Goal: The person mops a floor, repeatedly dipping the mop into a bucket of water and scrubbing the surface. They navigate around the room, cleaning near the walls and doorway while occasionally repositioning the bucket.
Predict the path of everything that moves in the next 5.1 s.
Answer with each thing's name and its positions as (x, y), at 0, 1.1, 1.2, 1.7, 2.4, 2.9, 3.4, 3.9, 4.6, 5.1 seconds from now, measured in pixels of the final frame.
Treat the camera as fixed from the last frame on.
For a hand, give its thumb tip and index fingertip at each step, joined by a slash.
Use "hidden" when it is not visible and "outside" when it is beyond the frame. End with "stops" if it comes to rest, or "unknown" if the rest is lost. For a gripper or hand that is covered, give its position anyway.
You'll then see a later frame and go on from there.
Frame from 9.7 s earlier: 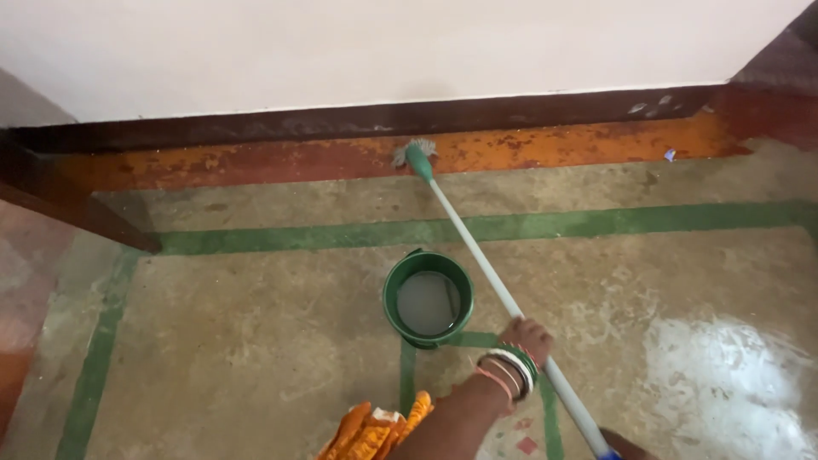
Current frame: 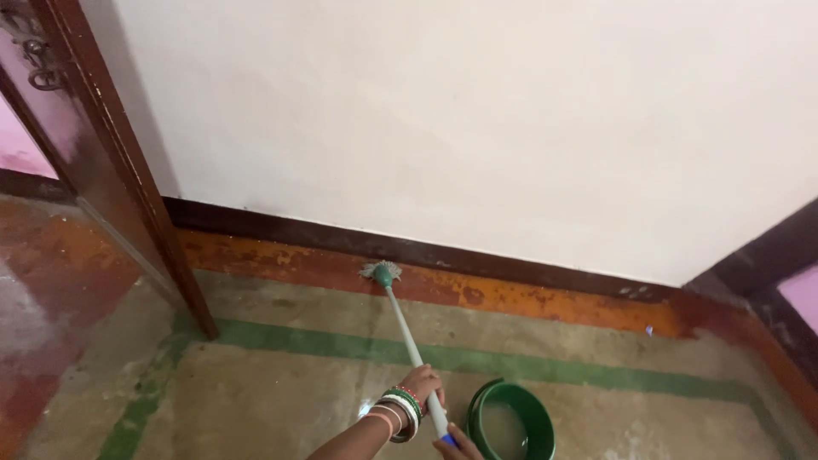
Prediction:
string mop with white handle and green head: (412, 348) outside outside (413, 420) (416, 343) (428, 426) outside (409, 341) (417, 344) outside
left hand: (440, 413)/(438, 406) outside outside (465, 448)/(466, 437) (444, 385)/(449, 370) outside outside (460, 393)/(448, 390) (454, 404)/(457, 403) outside
right hand: (446, 445)/(446, 427) outside outside outside (469, 433)/(448, 398) outside outside (444, 445)/(425, 411) outside/(434, 427) outside

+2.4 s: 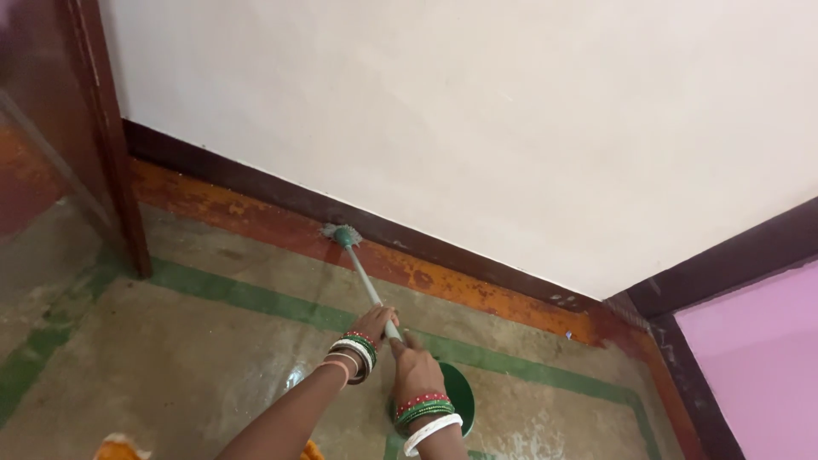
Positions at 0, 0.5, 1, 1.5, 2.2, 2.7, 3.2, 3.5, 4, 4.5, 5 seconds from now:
string mop with white handle and green head: (371, 290) (370, 361) (372, 408) (368, 287) (371, 291) (329, 401) (278, 448) (299, 383) (335, 276) (340, 286) (307, 379)
left hand: (382, 333)/(391, 321) (401, 413)/(408, 401) (428, 454)/(416, 448) (400, 341)/(390, 336) (387, 351)/(391, 350) outside outside outside/(329, 459) (356, 347)/(354, 343) (353, 356)/(356, 356) (331, 435)/(331, 440)
right hand: (404, 373)/(392, 341) outside/(413, 441) outside (382, 378)/(371, 348) (385, 399)/(375, 363) outside outside outside (343, 390)/(336, 348) (354, 405)/(345, 364) outside

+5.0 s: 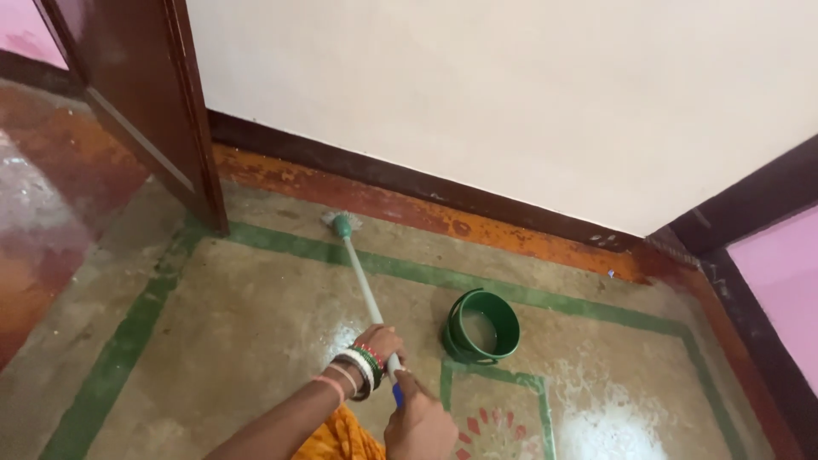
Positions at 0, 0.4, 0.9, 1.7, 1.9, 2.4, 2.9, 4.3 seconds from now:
string mop with white handle and green head: (369, 299) (331, 350) (342, 314) (362, 210) (364, 210) (366, 246) (331, 374) (353, 207)
left hand: (395, 357)/(397, 360) (356, 437)/(357, 432) (365, 380)/(370, 378) (382, 273)/(391, 272) (383, 272)/(393, 270) (388, 316)/(397, 318) outside/(377, 456) (371, 274)/(375, 272)
right hand: (405, 408)/(397, 367) outside/(346, 445) (366, 421)/(363, 384) (402, 280)/(391, 256) (403, 277)/(393, 253) (413, 338)/(402, 307) outside (369, 281)/(368, 254)

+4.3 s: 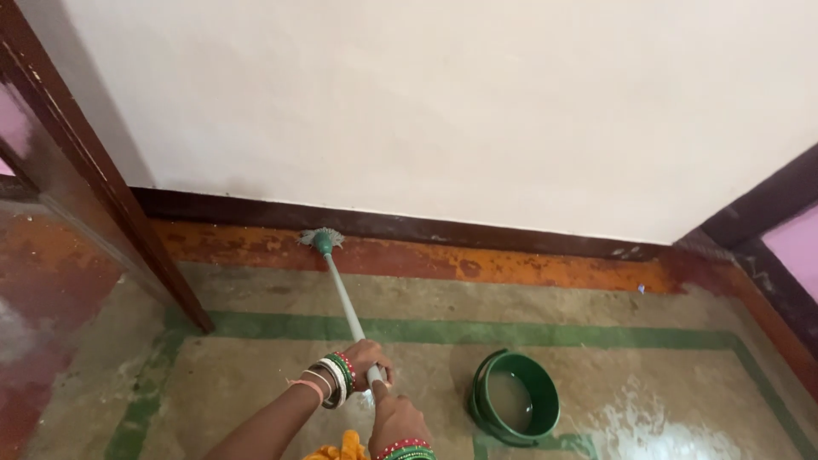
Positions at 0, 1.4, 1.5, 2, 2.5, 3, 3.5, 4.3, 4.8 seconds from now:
string mop with white handle and green head: (350, 312) outside outside outside (337, 357) (339, 312) (341, 351) outside (297, 459)
left hand: (382, 384)/(387, 382) outside outside outside (393, 418)/(400, 415) (382, 378)/(393, 371) (382, 416)/(393, 410) outside outside
right hand: (381, 421)/(375, 379) outside outside outside outside/(401, 436) (410, 410)/(401, 378) outside/(400, 440) outside outside

